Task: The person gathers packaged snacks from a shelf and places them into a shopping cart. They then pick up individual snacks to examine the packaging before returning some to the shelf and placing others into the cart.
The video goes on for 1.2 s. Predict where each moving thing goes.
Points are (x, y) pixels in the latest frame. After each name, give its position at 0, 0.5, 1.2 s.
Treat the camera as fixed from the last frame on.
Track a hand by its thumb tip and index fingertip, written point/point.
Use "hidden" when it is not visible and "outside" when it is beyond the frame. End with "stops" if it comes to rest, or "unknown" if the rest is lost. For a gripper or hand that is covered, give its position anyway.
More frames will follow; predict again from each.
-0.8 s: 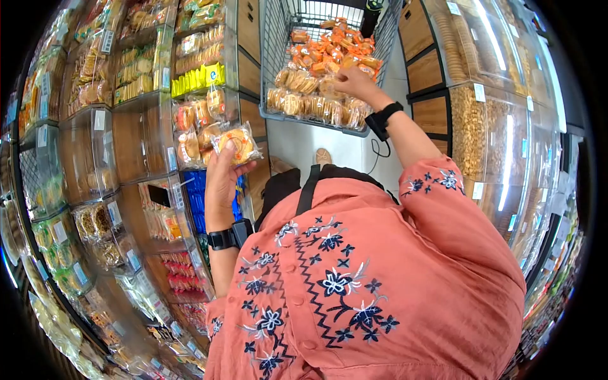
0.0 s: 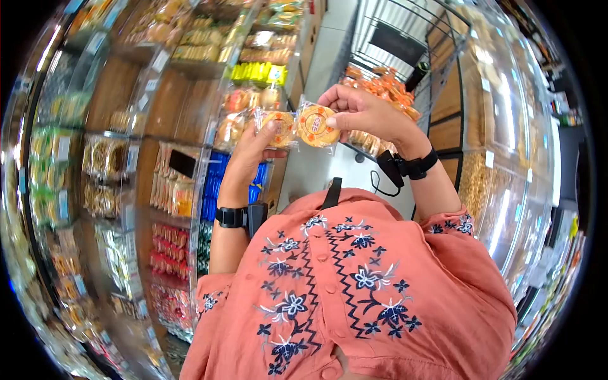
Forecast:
round orange pastry in clear wrapper: (276, 129) (194, 157) (130, 195)
round orange pastry in clear wrapper: (317, 125) (209, 174) (143, 201)
left hand: (273, 121)/(280, 118) (184, 174)/(204, 159) (119, 211)/(126, 179)
right hand: (331, 120)/(318, 110) (209, 168)/(206, 160) (133, 215)/(123, 179)

